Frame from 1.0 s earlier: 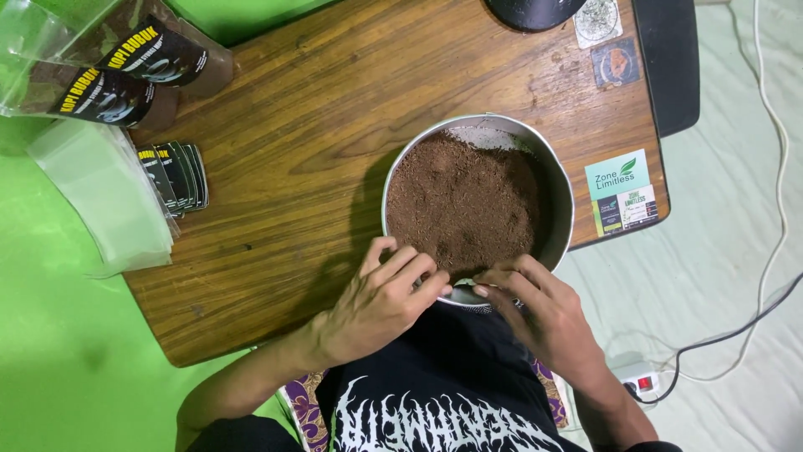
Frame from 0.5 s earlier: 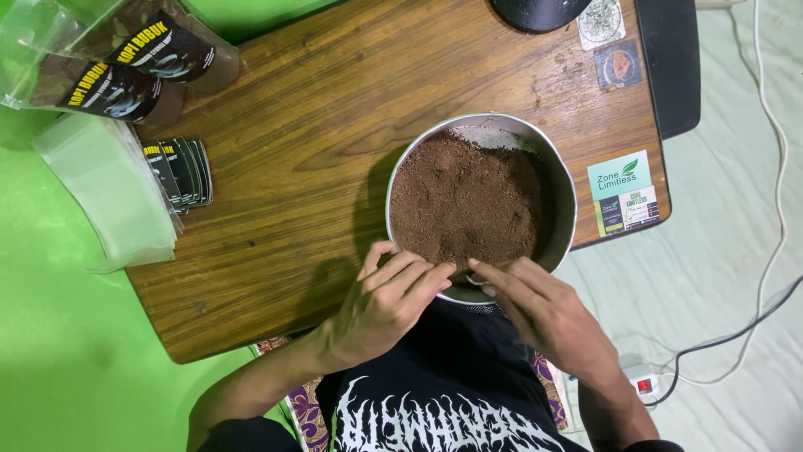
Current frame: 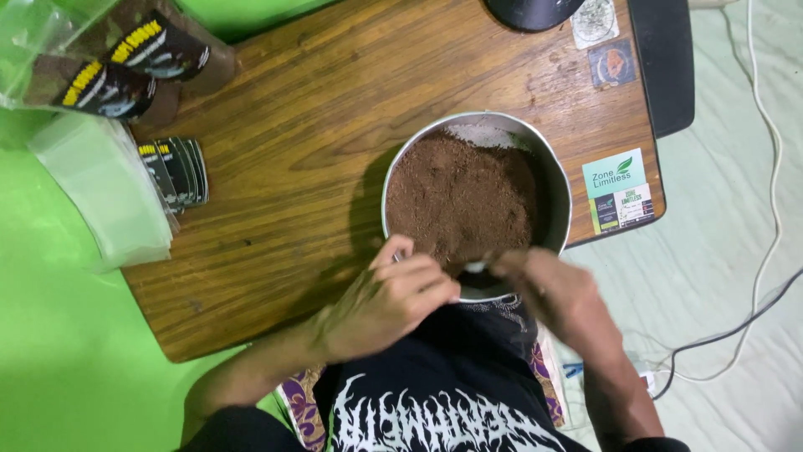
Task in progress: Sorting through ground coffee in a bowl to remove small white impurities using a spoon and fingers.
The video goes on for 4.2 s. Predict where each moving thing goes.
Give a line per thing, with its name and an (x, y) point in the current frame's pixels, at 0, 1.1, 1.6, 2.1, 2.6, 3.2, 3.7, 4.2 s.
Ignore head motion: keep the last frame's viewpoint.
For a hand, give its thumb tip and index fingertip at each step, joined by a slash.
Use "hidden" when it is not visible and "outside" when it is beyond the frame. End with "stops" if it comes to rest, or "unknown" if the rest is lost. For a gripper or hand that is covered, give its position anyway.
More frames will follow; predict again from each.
small metal spoon: (476, 267) (512, 263) (527, 240) (489, 276) (454, 271) (462, 261) (451, 267) (446, 272)
left hand: (449, 287)/(447, 295) (486, 282)/(488, 281) (488, 270)/(488, 270) (448, 261)/(453, 260) (432, 255)/(429, 263) (420, 240)/(416, 247) (415, 232)/(405, 240) (420, 240)/(422, 245)
right hand: (508, 267)/(497, 264) (524, 272)/(517, 251) (546, 244)/(553, 229) (519, 282)/(516, 274) (476, 271)/(479, 272) (483, 272)/(491, 267) (463, 286)/(463, 271) (471, 278)/(469, 278)

